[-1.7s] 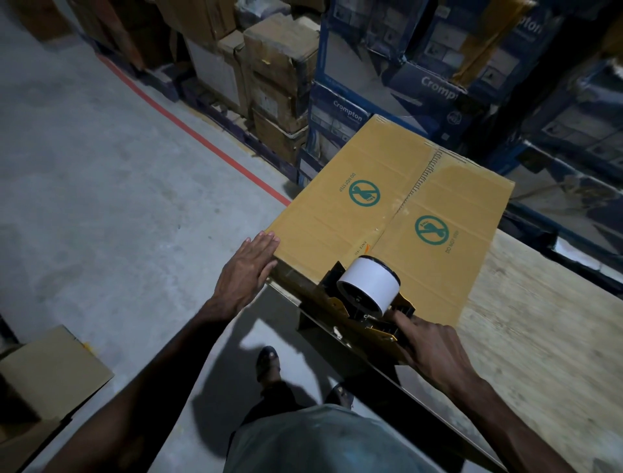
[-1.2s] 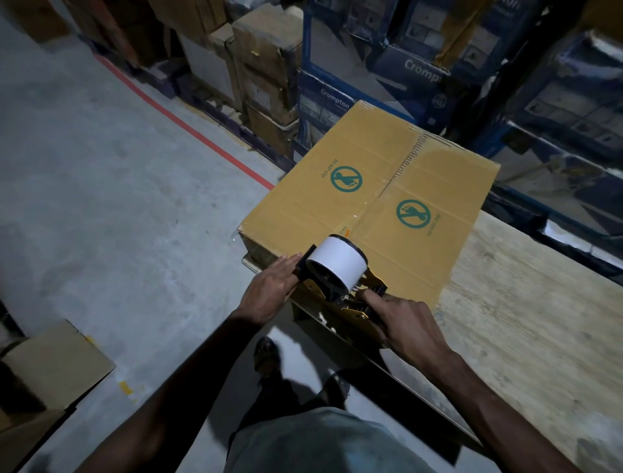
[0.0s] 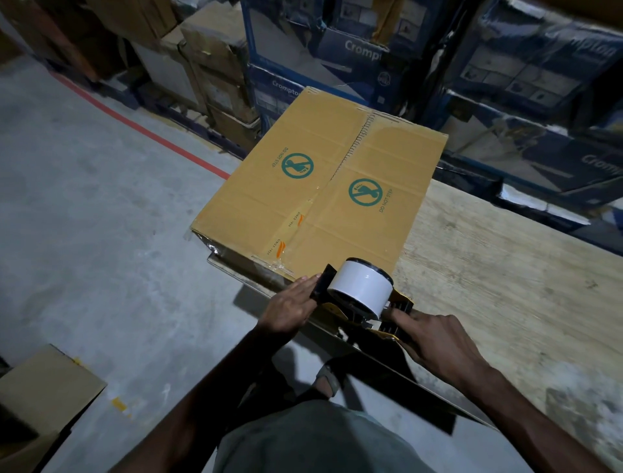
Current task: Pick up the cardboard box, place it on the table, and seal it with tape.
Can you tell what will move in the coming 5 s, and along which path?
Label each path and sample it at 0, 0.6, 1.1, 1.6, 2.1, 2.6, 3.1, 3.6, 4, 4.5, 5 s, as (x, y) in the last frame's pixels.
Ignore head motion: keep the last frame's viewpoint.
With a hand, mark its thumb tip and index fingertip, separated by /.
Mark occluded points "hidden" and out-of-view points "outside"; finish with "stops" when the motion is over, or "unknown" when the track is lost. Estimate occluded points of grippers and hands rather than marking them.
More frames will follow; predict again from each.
yellow and black tape dispenser: (360, 299) (399, 328) (390, 325) (424, 343) (405, 344) (395, 338) (388, 369) (441, 336) (445, 319) (438, 313) (428, 305)
left hand: (304, 318)/(312, 306) (317, 307)/(330, 281) (338, 321)/(351, 311) (317, 323)/(354, 300) (318, 324)/(355, 301) (328, 325)/(352, 301) (327, 320)/(353, 300) (330, 325)/(354, 298) (327, 327)/(355, 300) (316, 312)/(344, 295) (194, 215)/(230, 197)
right hand: (397, 338)/(386, 316) (444, 379)/(425, 343) (430, 362)/(416, 336) (455, 387)/(445, 359) (432, 376)/(424, 354) (404, 378)/(404, 355) (393, 413)/(392, 399) (419, 357)/(432, 344) (421, 333)/(435, 328) (414, 315)/(416, 321) (384, 317)/(388, 278)

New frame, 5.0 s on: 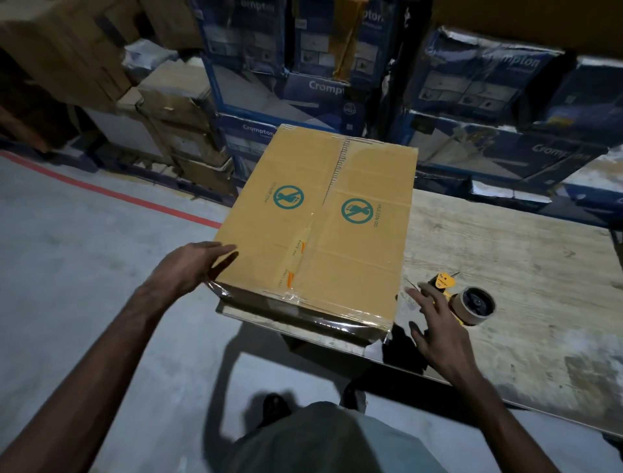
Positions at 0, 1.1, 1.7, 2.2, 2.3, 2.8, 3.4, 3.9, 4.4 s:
left hand: (205, 268)/(238, 243) (206, 281)/(218, 260) (223, 286)/(228, 262) (292, 301)/(303, 291) (296, 300)/(307, 289) (305, 294)/(302, 289) (276, 292)/(262, 284) (222, 291)/(204, 273) (234, 238)/(217, 248)
right hand: (412, 327)/(408, 288) (370, 328)/(373, 304) (384, 319)/(390, 290) (312, 291)/(309, 289) (309, 294)/(309, 290) (305, 298)/(314, 295) (334, 309)/(348, 299) (386, 326)/(400, 306) (381, 288)/(411, 266)

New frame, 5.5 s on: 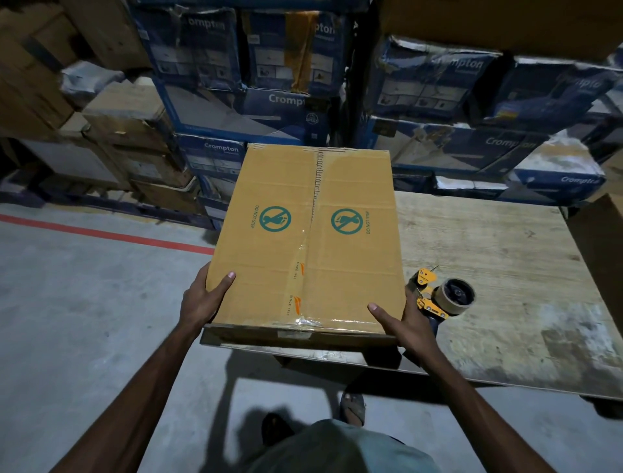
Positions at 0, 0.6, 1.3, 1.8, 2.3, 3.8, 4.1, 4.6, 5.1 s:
yellow and black tape dispenser: (438, 302) (438, 301) (443, 296) (394, 301) (358, 305) (442, 282) (477, 297) (454, 298) (453, 295)
left hand: (232, 271)/(218, 262) (343, 292)/(344, 284) (382, 260)/(380, 295) (342, 317)/(343, 313) (311, 329)/(311, 319) (366, 240)/(354, 255) (329, 253)/(323, 263) (326, 271)/(330, 270) (263, 257)/(238, 250)
right hand: (372, 304)/(396, 282) (419, 326)/(428, 322) (439, 341)/(448, 317) (406, 343)/(406, 320) (389, 337)/(379, 312) (449, 321)/(457, 301) (466, 318)/(478, 309) (446, 316)/(460, 313) (430, 290)/(455, 283)

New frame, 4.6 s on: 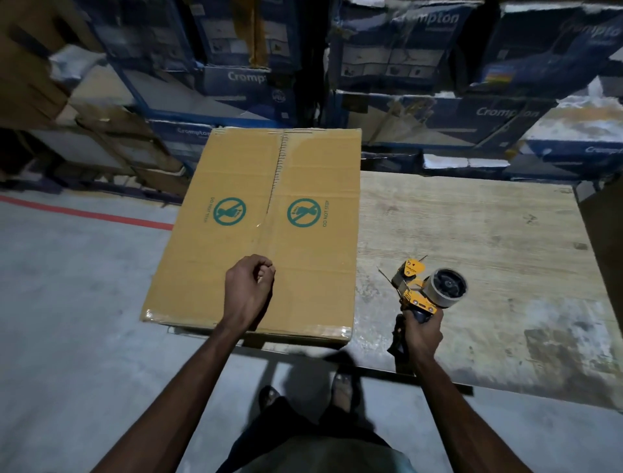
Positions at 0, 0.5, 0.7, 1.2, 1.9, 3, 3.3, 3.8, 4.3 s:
brown cardboard box with green symbols: (265, 222) (265, 222) (264, 223) (266, 225) (374, 219) outside outside outside outside
left hand: (268, 270)/(272, 269) (209, 254)/(186, 246) (206, 238)/(175, 229) (197, 240)/(193, 237) (277, 205)/(262, 190) outside outside outside outside
right hand: (408, 314)/(426, 311) (382, 290)/(412, 281) (329, 248)/(356, 239) (312, 262)/(334, 251) (470, 310)/(499, 280) outside outside outside outside

